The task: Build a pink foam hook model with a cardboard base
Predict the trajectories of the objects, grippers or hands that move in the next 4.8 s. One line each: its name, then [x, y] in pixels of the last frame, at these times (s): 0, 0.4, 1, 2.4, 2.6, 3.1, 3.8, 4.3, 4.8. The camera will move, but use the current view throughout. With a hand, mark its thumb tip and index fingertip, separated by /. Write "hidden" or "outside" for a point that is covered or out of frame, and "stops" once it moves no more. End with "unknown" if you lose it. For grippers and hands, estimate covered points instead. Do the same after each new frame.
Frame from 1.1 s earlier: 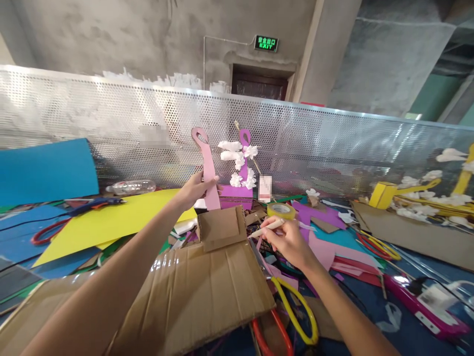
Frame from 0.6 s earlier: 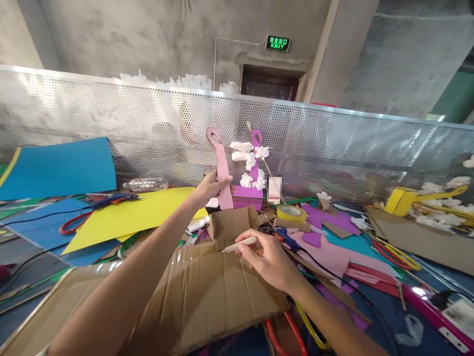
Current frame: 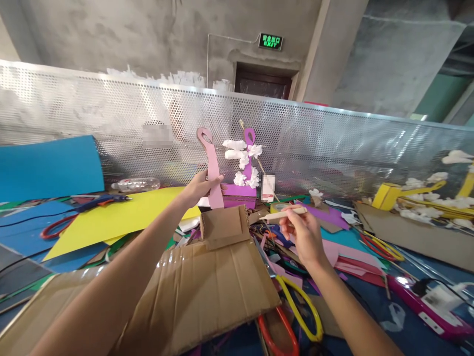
white pen: [283, 214] [261, 214] hidden hidden hidden hidden hidden hidden [260, 225]
right hand: [287, 209]/[285, 213] [257, 218]/[260, 218] [254, 223]/[250, 215] [256, 224]/[250, 217] [256, 224]/[251, 216] [256, 224]/[251, 216] [256, 225]/[250, 218] [256, 225]/[250, 218] [261, 221]/[250, 223]

